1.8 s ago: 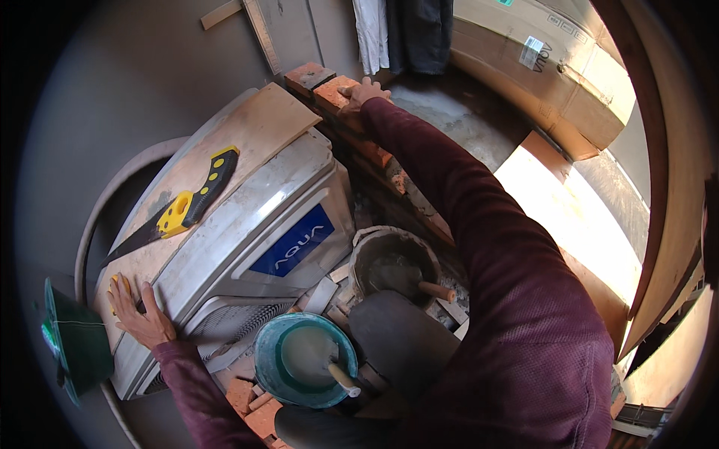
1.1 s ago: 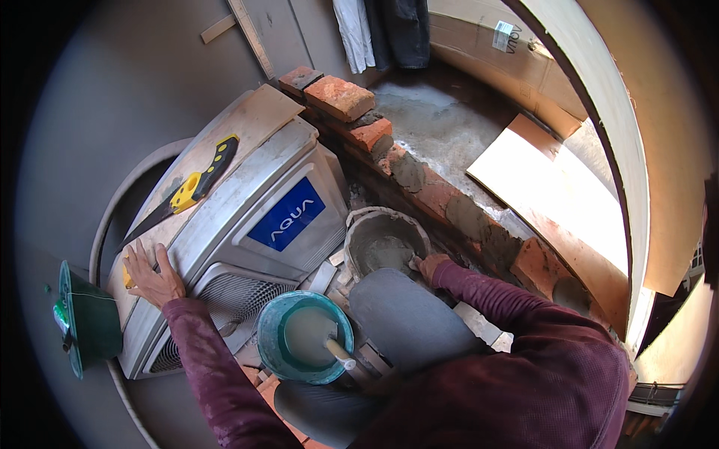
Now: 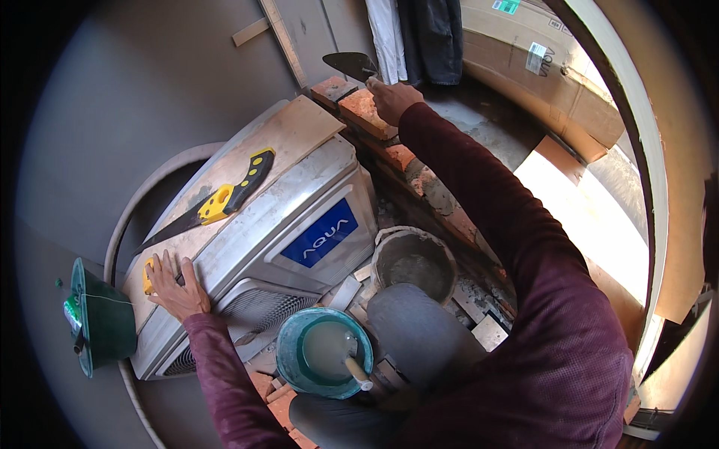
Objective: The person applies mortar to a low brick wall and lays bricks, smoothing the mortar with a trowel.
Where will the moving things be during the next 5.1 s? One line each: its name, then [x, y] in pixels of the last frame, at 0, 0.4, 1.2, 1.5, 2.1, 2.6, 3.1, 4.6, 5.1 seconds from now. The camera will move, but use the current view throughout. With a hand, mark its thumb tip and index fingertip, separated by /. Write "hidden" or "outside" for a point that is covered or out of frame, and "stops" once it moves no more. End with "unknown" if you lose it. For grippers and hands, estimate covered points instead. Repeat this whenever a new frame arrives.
steel trowel with wooden handle: [357, 67] [363, 84] [367, 141] [392, 162] [401, 101] [455, 142] [447, 150] [437, 249] [428, 274]
left hand: [184, 261]/[165, 253] [184, 258]/[165, 249] [183, 257]/[166, 247] [183, 259]/[167, 248] [181, 268]/[167, 252] [182, 264]/[170, 248] [183, 265]/[171, 250] [183, 262]/[166, 247] [377, 264]/[365, 260]
right hand: [377, 99]/[375, 92] [381, 101]/[379, 97] [372, 180]/[377, 159] [400, 211]/[408, 181] [430, 129]/[411, 114] [485, 184]/[474, 154] [458, 176]/[451, 181] [471, 278]/[467, 266] [448, 285]/[447, 284]

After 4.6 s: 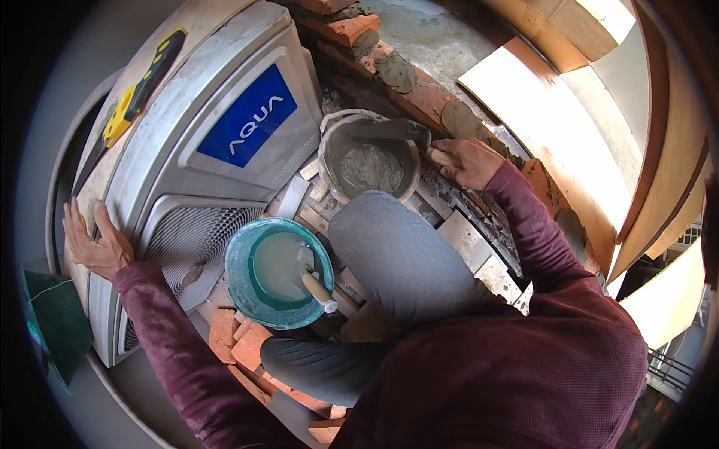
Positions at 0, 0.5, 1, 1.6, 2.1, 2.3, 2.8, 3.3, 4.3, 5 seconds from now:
steel trowel with wooden handle: [399, 131] [388, 165] [412, 166] [389, 197] [385, 37] outside outside outside outside outside
gray mortar bucket: [368, 161] [373, 158] [395, 169] [383, 171] [371, 154] stops
left hand: [101, 200]/[83, 190] [329, 157]/[314, 155] [355, 176]/[348, 165] [345, 184]/[334, 171] [77, 161]/[54, 164] [98, 156]/[75, 164] [102, 160]/[85, 163] [103, 160]/[89, 165] [108, 160]/[94, 167] unknown
right hand: [443, 164]/[437, 150] [413, 176]/[411, 175] [434, 202]/[435, 196] [422, 212]/[414, 212] [429, 80]/[420, 79] outside outside outside outside outside

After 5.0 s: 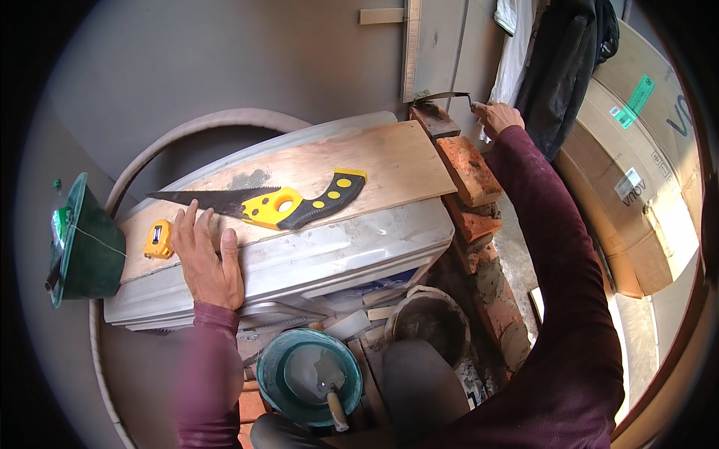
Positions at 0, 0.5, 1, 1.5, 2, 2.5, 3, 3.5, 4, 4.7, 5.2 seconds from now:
steel trowel with wooden handle: [449, 97] [453, 117] [511, 185] [445, 325] [431, 332] [421, 345] [427, 356] [514, 227] [493, 126] [473, 129] [474, 125]
right hand: [487, 117]/[482, 112] [482, 129]/[480, 120] [550, 232]/[553, 219] [465, 351]/[467, 349] [440, 360]/[442, 354] [438, 367]/[437, 363] [448, 377]/[442, 371] [529, 273]/[522, 265] [519, 172]/[515, 155] [513, 152]/[504, 140] [517, 153]/[506, 142]

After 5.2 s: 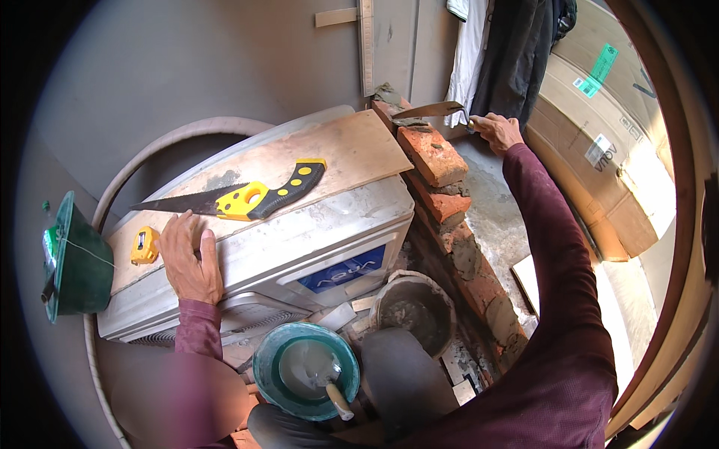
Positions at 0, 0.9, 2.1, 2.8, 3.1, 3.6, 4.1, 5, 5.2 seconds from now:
steel trowel with wooden handle: [438, 110] [427, 96] [431, 133] [459, 339] [437, 360] [430, 351] [424, 343] [418, 351] [432, 352]
gray mortar bucket: [413, 313] [413, 313] [413, 313] [413, 313] [409, 312] [407, 302] [427, 335] [415, 319] [410, 323]
left hand: [207, 234]/[196, 220] [207, 234]/[198, 220] [208, 230]/[198, 217] [284, 266]/[281, 241] [380, 307]/[367, 294] [379, 296]/[379, 289] [398, 336]/[397, 326] [381, 322]/[375, 309] [379, 330]/[377, 307]
right hand: [483, 131]/[471, 122] [468, 120]/[458, 112] [471, 149]/[465, 142] [470, 377]/[474, 363] [442, 394]/[445, 380] [443, 344]/[446, 341] [435, 368]/[439, 356] [436, 381]/[433, 378] [451, 388]/[448, 382]

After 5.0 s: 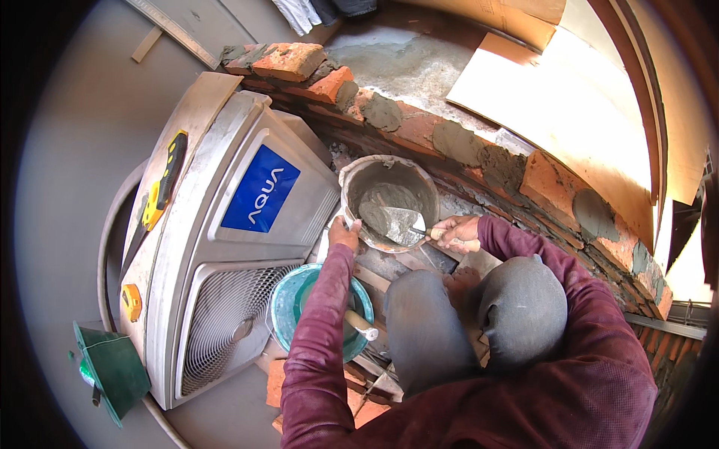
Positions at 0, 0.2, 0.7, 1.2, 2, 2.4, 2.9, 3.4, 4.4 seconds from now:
steel trowel with wooden handle: [404, 227] [415, 218] [333, 94] [293, 25] [284, 61] [305, 57] [306, 37] [275, 55] [317, 42]
gray mortar bucket: [389, 203] [368, 201] stops
left hand: [360, 224]/[348, 217] [333, 222]/[320, 204] [156, 241]/[136, 249] [179, 236]/[150, 231] [175, 234]/[152, 237] [179, 238]/[156, 240] [176, 231]/[162, 240] [182, 233]/[161, 240] [173, 229]/[160, 236]
right hand: [442, 245]/[437, 243] [456, 241]/[451, 237] [386, 134]/[372, 127] [301, 58]/[308, 57] [298, 57]/[314, 67] [318, 55]/[333, 52] [316, 22]/[322, 22] [282, 50]/[296, 57] [325, 60]/[334, 58]

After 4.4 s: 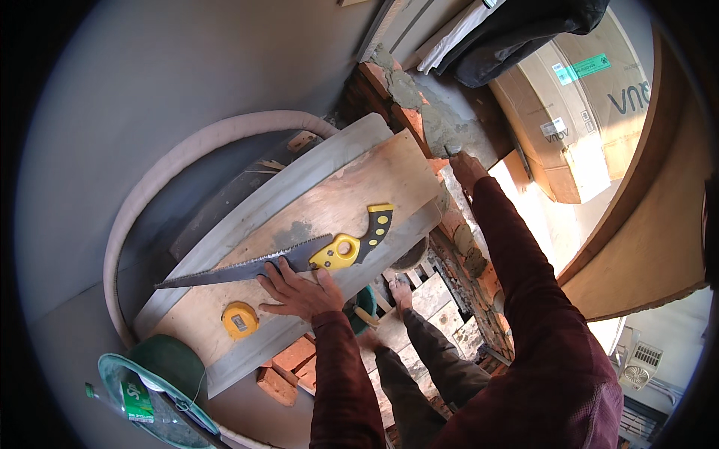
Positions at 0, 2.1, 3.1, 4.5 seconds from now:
steel trowel with wooden handle: [443, 135] [446, 305] [446, 275] [470, 352]
gray mortar bucket: [410, 255] [381, 223] [385, 240] [464, 349]
left hand: [311, 271]/[275, 265] [363, 225]/[345, 227] [377, 237]/[379, 229] [472, 345]/[474, 334]
right hand: [441, 159]/[443, 158] [462, 329]/[458, 319] [450, 297]/[450, 290] [461, 370]/[458, 369]

